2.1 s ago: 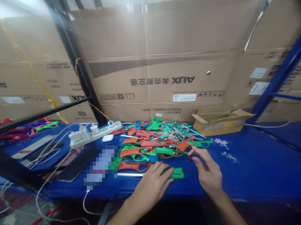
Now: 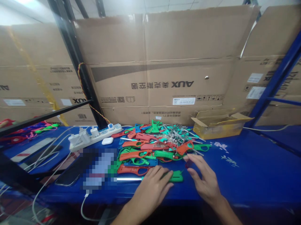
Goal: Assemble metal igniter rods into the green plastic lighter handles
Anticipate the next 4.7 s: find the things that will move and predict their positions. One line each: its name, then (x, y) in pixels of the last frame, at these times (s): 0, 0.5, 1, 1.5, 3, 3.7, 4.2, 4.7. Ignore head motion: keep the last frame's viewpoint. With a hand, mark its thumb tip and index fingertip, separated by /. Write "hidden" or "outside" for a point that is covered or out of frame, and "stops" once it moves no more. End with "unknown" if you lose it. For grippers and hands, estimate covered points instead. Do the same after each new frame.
right hand: (189, 167)/(185, 157) (192, 164)/(185, 154) (191, 165)/(189, 153) (189, 164)/(189, 152) (193, 164)/(186, 156) (191, 163)/(187, 158) (192, 164)/(189, 156) (192, 162)/(188, 154)

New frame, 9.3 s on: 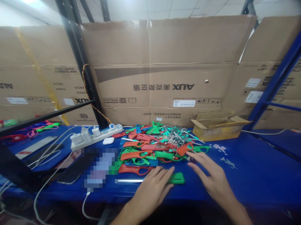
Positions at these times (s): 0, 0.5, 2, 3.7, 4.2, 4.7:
green lighter with long metal barrel: (160, 179) (160, 180) (163, 163) (217, 125) hidden hidden
small red-handled screwdriver: (190, 160) hidden (189, 169) stops
left hand: (172, 185)/(175, 170) (174, 190)/(176, 175) (179, 207)/(169, 207) stops
right hand: (190, 164)/(184, 155) (182, 170)/(176, 163) (171, 172)/(170, 175) (214, 110)/(214, 110) unknown

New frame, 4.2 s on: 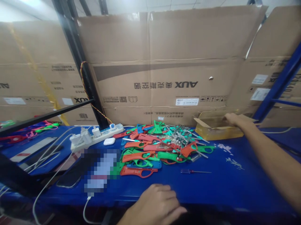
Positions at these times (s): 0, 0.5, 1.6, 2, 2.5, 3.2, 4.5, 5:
green plastic lighter handle shell: hidden hidden hidden hidden (157, 128) (185, 181) (180, 184) (180, 184)
metal igniter rod with wires: hidden hidden hidden hidden hidden hidden (172, 132) (154, 170)
left hand: (185, 213)/(175, 212) (186, 212)/(174, 212) (164, 148)/(164, 145) (159, 132)/(161, 128) (156, 129)/(162, 126) (188, 182)/(183, 179) (179, 138)/(179, 125) (161, 174)/(165, 166)

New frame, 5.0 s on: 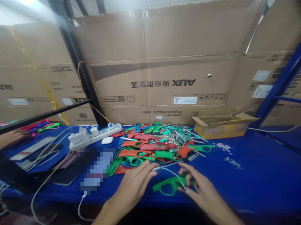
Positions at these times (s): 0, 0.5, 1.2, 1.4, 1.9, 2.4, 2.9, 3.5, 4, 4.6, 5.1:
green plastic lighter handle shell: (174, 184) (177, 178) (176, 183) (178, 182) (179, 184) (179, 181) stops
metal igniter rod with wires: (150, 170) (151, 173) (150, 174) (150, 179) (150, 183) (149, 179) stops
left hand: (155, 173)/(159, 166) (156, 175)/(160, 172) (157, 176)/(159, 174) (159, 180)/(160, 178) (160, 186)/(160, 183) (158, 180)/(159, 178) (158, 180)/(160, 179) (157, 179)/(158, 179) (158, 180)/(160, 178) stops
right hand: (181, 186)/(177, 167) (179, 186)/(174, 175) (178, 208)/(173, 183) (178, 197)/(176, 183) (179, 189)/(182, 187) (182, 182)/(184, 184) (182, 182)/(183, 183) (181, 184)/(183, 185) (182, 181)/(180, 183) stops

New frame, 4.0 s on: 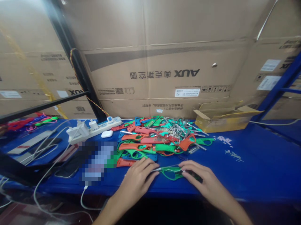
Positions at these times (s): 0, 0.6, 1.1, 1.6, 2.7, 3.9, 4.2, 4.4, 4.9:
metal igniter rod with wires: (150, 171) (149, 172) (150, 171) (149, 172) (148, 171) (143, 177) stops
left hand: (159, 172)/(160, 170) (159, 172)/(162, 172) (159, 171)/(162, 171) (158, 171)/(160, 172) (158, 174)/(161, 170) (168, 168)/(167, 169) (168, 167)/(166, 169) (165, 167)/(167, 168) (161, 165)/(163, 168)
right hand: (182, 173)/(180, 175) (183, 173)/(180, 176) (182, 172)/(178, 175) (184, 183)/(175, 169) (183, 167)/(177, 160) (176, 179)/(174, 173) stops

